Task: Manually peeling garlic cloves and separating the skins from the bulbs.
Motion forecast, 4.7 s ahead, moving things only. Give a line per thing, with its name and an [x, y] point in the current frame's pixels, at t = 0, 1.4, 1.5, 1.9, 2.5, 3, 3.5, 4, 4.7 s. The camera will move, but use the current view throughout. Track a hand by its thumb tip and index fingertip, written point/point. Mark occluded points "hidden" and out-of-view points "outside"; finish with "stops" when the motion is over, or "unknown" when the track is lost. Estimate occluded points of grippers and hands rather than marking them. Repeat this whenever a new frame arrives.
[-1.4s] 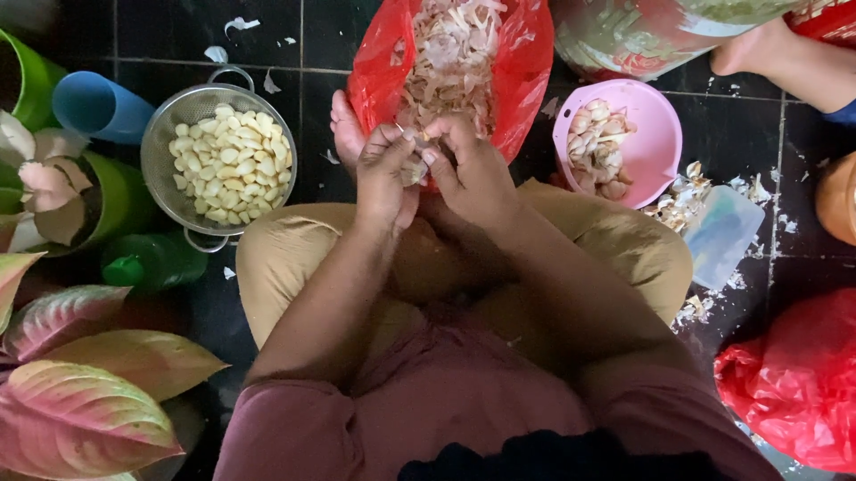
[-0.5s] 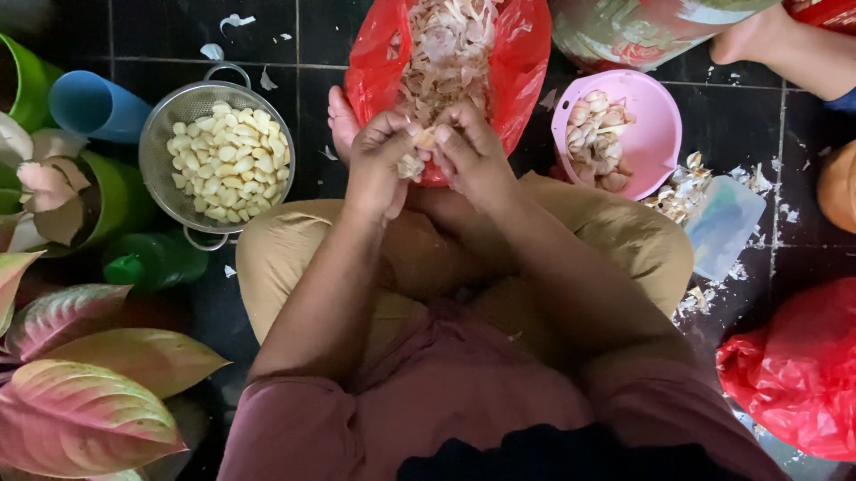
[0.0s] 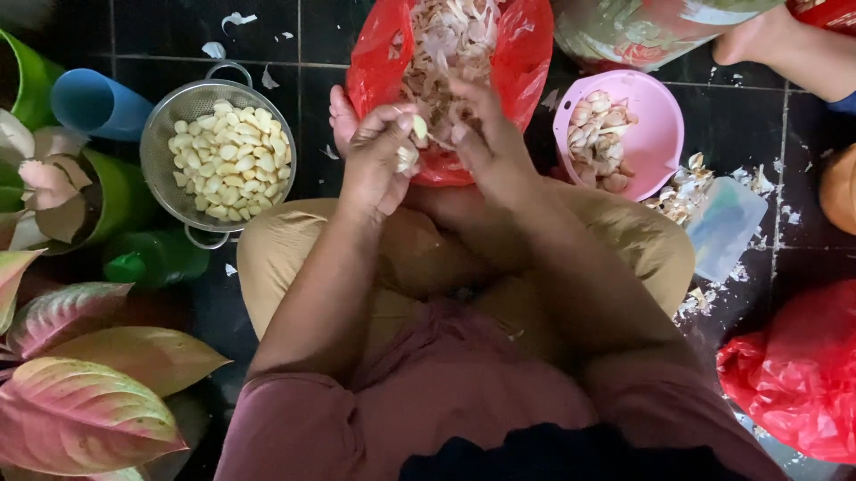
garlic clove: [419, 127] [437, 129] [437, 128] [429, 126] [435, 129] [422, 128] [426, 132] [425, 128] [326, 88]
left hand: [404, 119]/[406, 109] [436, 138]/[433, 111] [427, 142]/[423, 111] [426, 130]/[412, 109] [434, 129]/[430, 118] [429, 136]/[417, 122] [431, 141]/[429, 126] [436, 142]/[425, 122] [330, 104]/[323, 83]
right hand: [458, 133]/[459, 85] [469, 108]/[460, 87] [459, 133]/[455, 90] [454, 128]/[445, 113] [448, 127]/[442, 113] [450, 148]/[436, 102] [441, 144]/[431, 122] [446, 129]/[436, 118] [469, 129]/[470, 88]

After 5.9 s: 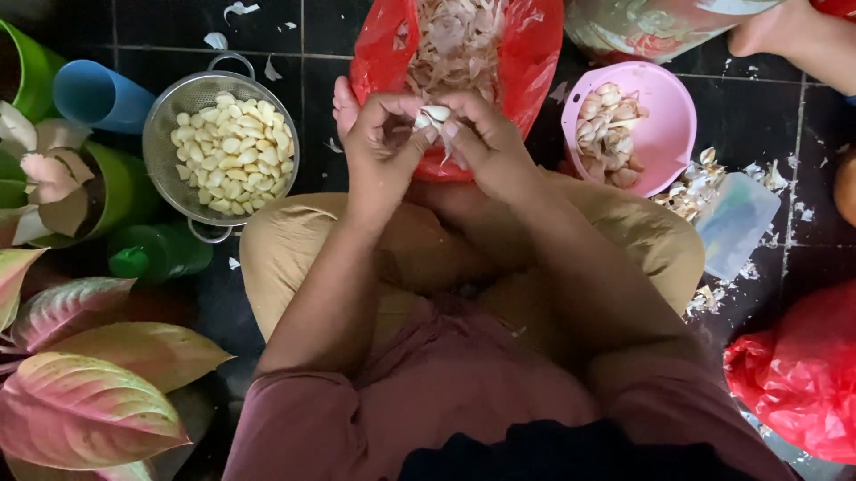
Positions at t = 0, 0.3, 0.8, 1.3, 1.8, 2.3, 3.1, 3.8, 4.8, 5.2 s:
garlic clove: [433, 116] [429, 123] [445, 112] [445, 112] [413, 131] [423, 116] [419, 129] [422, 133] [414, 112] [428, 115]
left hand: [430, 134]/[417, 107] [415, 125]/[406, 99] [379, 105]/[341, 76] [432, 126]/[429, 127] [401, 123]/[408, 105] [413, 118]/[409, 105] [427, 133]/[417, 120] [437, 132]/[426, 124] [400, 120]/[401, 105] [422, 127]/[421, 114]
right hand: [449, 130]/[437, 108] [478, 102]/[454, 93] [464, 113]/[439, 93] [458, 123]/[449, 114] [476, 104]/[447, 105] [458, 118]/[438, 102] [448, 129]/[441, 115] [455, 122]/[444, 121] [477, 105]/[473, 104] [450, 142]/[442, 104]

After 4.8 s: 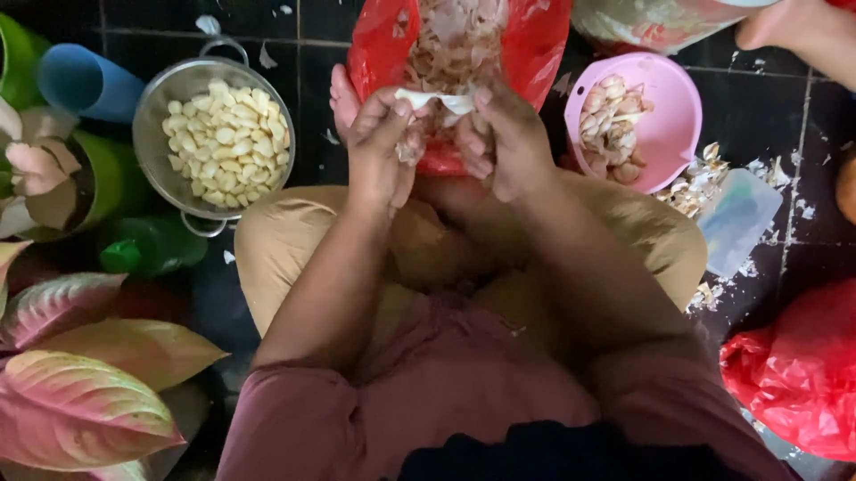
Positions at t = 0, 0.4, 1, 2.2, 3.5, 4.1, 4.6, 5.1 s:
garlic clove: [417, 99] [432, 102] [433, 106] [438, 102] [439, 116] [421, 106] hidden hidden
left hand: [402, 107]/[403, 91] [425, 115]/[424, 101] [422, 116]/[423, 105] [424, 111]/[430, 77] [445, 134]/[435, 112] [420, 119]/[414, 95] [276, 100]/[246, 60] [390, 97]/[404, 81]
right hand: [484, 93]/[480, 92] [454, 131]/[447, 91] [456, 111]/[453, 107] [457, 112]/[456, 105] [467, 107]/[463, 100] [464, 111]/[464, 74] [483, 95]/[478, 63] [460, 115]/[443, 80]

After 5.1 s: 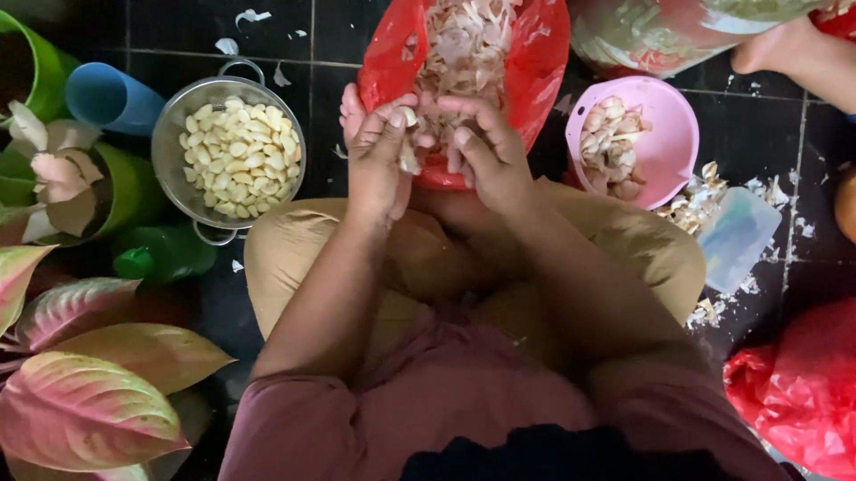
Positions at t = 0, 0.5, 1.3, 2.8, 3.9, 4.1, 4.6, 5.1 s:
garlic clove: [405, 118] [438, 128] [439, 134] [448, 137] [433, 121] [438, 121] [439, 123] [434, 129]
left hand: [396, 116]/[409, 101] [434, 130]/[426, 118] [440, 141]/[432, 128] [449, 147]/[446, 133] [432, 133]/[427, 115] [438, 134]/[430, 118] [425, 125]/[423, 102] [434, 138]/[426, 121]
right hand: [462, 133]/[446, 101] [458, 131]/[446, 113] [460, 133]/[453, 123] [469, 123]/[459, 132] [452, 135]/[443, 115] [457, 135]/[449, 122] stops

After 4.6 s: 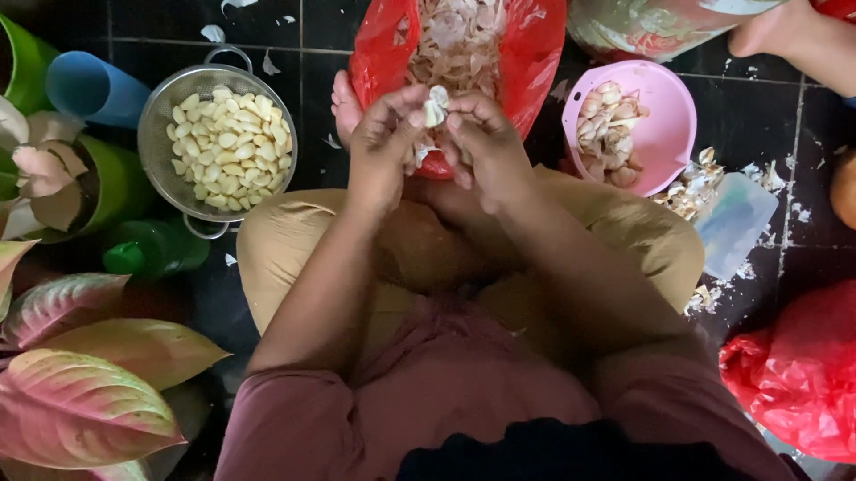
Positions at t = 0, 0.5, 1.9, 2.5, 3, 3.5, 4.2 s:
garlic clove: hidden hidden hidden hidden [411, 106] [437, 115] [402, 94]
left hand: [419, 115]/[417, 90] [428, 128]/[420, 110] [420, 120]/[432, 112] [269, 112]/[242, 96] [411, 121]/[412, 96] [440, 133]/[442, 104] [391, 108]/[405, 82]
right hand: [453, 115]/[451, 105] [456, 123]/[446, 109] [459, 123]/[460, 115] [493, 105]/[499, 72] [472, 114]/[460, 79] [460, 120]/[456, 104] [457, 124]/[447, 111]

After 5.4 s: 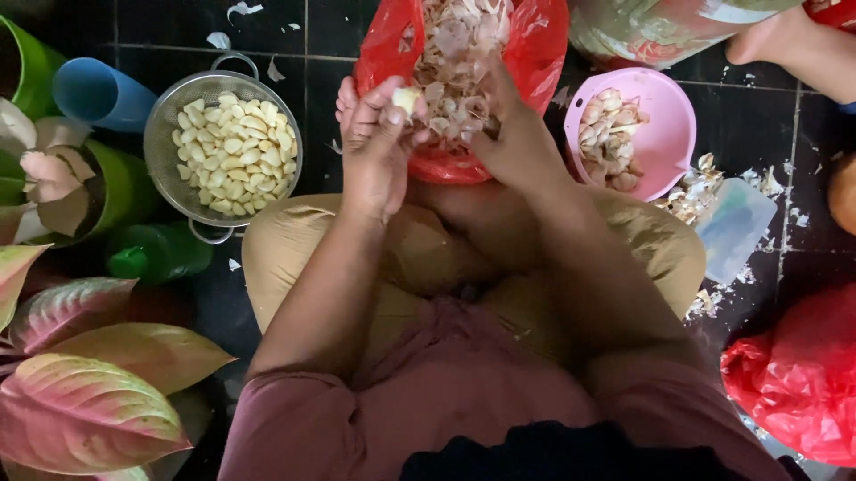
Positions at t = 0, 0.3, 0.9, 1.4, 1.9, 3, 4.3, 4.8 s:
garlic clove: [405, 100] [439, 113] [439, 120] [443, 136] [441, 140] [439, 134] stops
left hand: [400, 113]/[397, 82] [428, 127]/[428, 109] [440, 138]/[429, 125] [450, 149]/[434, 135] [452, 155]/[434, 140] [434, 147]/[431, 126] [415, 129]/[419, 119] [424, 134]/[419, 122]
right hand: [480, 140]/[496, 57] [455, 135]/[452, 105] [454, 135]/[455, 109] [460, 131]/[451, 123] [456, 133]/[449, 126] [516, 91]/[492, 112] [445, 144]/[440, 120] [449, 137]/[444, 122]

